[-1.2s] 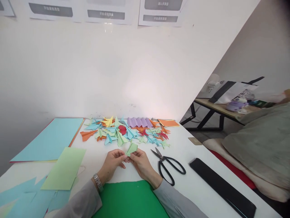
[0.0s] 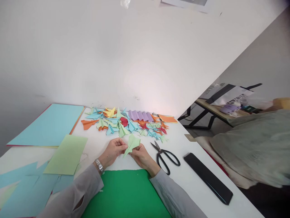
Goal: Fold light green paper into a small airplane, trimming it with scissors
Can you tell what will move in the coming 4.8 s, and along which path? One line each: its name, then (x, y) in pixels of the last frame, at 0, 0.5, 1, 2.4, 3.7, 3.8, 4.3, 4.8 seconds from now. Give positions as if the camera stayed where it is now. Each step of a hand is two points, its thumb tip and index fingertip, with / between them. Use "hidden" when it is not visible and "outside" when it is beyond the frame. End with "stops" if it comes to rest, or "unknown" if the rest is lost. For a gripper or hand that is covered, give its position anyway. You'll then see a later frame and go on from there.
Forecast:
small light green paper airplane: (132, 144) (132, 147) (133, 138) (127, 120) stops
light green paper sheet: (67, 154) (67, 154) (67, 154) (67, 154) (69, 158) (72, 155) (118, 147) (126, 143)
left hand: (129, 146)/(124, 147) (132, 152)/(126, 151) (122, 140)/(119, 142) (123, 141)/(121, 144) (70, 149)/(61, 153) (72, 146)/(65, 153) (116, 148)/(114, 140) (111, 145)/(108, 136)
right hand: (129, 150)/(127, 145) (130, 155)/(129, 151) (130, 143)/(132, 143) (131, 145)/(128, 145) (131, 148)/(126, 148) (130, 148)/(126, 148) (127, 158)/(122, 149) (139, 151)/(131, 152)

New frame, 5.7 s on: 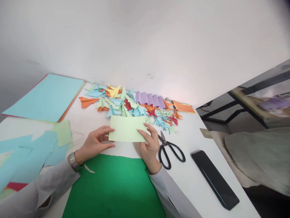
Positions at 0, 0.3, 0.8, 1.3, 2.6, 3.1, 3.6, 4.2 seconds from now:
light green paper sheet: (128, 129) (128, 133) (125, 141) (121, 136) (125, 138) stops
left hand: (115, 145)/(116, 130) (111, 135)/(113, 135) (111, 133)/(111, 139) (110, 132)/(110, 130) (122, 157)/(123, 144) stops
right hand: (144, 137)/(137, 131) (143, 134)/(141, 133) (142, 132)/(143, 129) (125, 146)/(122, 146) (130, 137)/(133, 146) (129, 139)/(127, 134) stops

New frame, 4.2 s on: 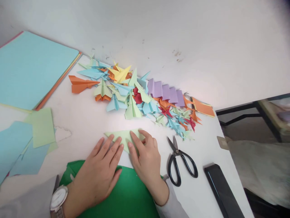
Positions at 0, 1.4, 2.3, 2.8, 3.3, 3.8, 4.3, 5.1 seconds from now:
left hand: (121, 168)/(125, 147) (120, 168)/(118, 144) stops

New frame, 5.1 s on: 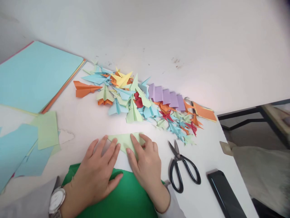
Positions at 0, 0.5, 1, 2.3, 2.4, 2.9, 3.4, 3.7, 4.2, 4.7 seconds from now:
light green paper sheet: (125, 141) (125, 141) (124, 141) (121, 143) (121, 144) (123, 146) (122, 148) (130, 146) (133, 150) (132, 151)
left hand: (122, 172)/(121, 147) (124, 172)/(123, 148) (122, 170)/(117, 144) (117, 165)/(115, 142) (116, 162)/(112, 139) (112, 161)/(118, 146) (120, 165)/(120, 159) (120, 166)/(121, 158) (123, 169)/(131, 157) (127, 176)/(134, 160)
right hand: (129, 148)/(131, 135) (128, 149)/(132, 135) (127, 148)/(131, 135) (124, 150)/(130, 137) (124, 150)/(130, 136) (129, 149)/(129, 136) (121, 166)/(120, 151) (121, 166)/(122, 158) (128, 168)/(128, 166) (149, 153)/(141, 160)

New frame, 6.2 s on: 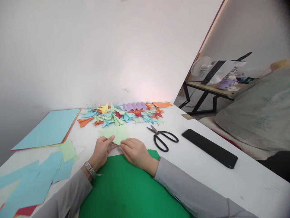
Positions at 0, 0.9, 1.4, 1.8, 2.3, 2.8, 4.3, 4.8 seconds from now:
light green paper sheet: (116, 134) (122, 141) (123, 141) (123, 137) (123, 146) (124, 147) (125, 147) (124, 149)
left hand: (117, 135)/(114, 139) (119, 136)/(122, 137) (121, 137)/(122, 141) (120, 136)/(120, 142) (119, 138)/(121, 141) (119, 140)/(120, 145) (121, 140)/(121, 147) (120, 142)/(119, 148)
right hand: (122, 147)/(120, 147) (122, 131)/(123, 132) (124, 131)/(125, 134) (126, 128)/(127, 130) (121, 134)/(121, 133) (121, 135)/(122, 133) (121, 138)/(122, 126) (126, 131)/(127, 124)

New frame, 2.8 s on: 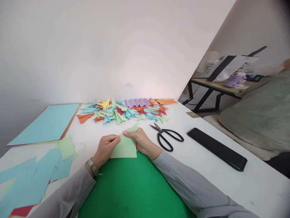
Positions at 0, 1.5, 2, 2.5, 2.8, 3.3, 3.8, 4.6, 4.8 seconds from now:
light green paper sheet: (126, 145) (127, 146) (126, 148) (124, 154) (123, 164) stops
left hand: (120, 138)/(122, 143) (123, 139)/(122, 145) (122, 140)/(121, 146) (124, 139)/(124, 143) (124, 138)/(116, 147) (123, 138)/(115, 146) (123, 138)/(114, 147) (124, 139)/(116, 148) (123, 139)/(117, 148)
right hand: (123, 133)/(124, 131) (123, 136)/(124, 123) (128, 129)/(129, 121) (128, 130)/(127, 121) (122, 136)/(121, 126) (123, 132)/(122, 123) (127, 128)/(127, 121) (126, 130)/(127, 129) (126, 128)/(126, 128)

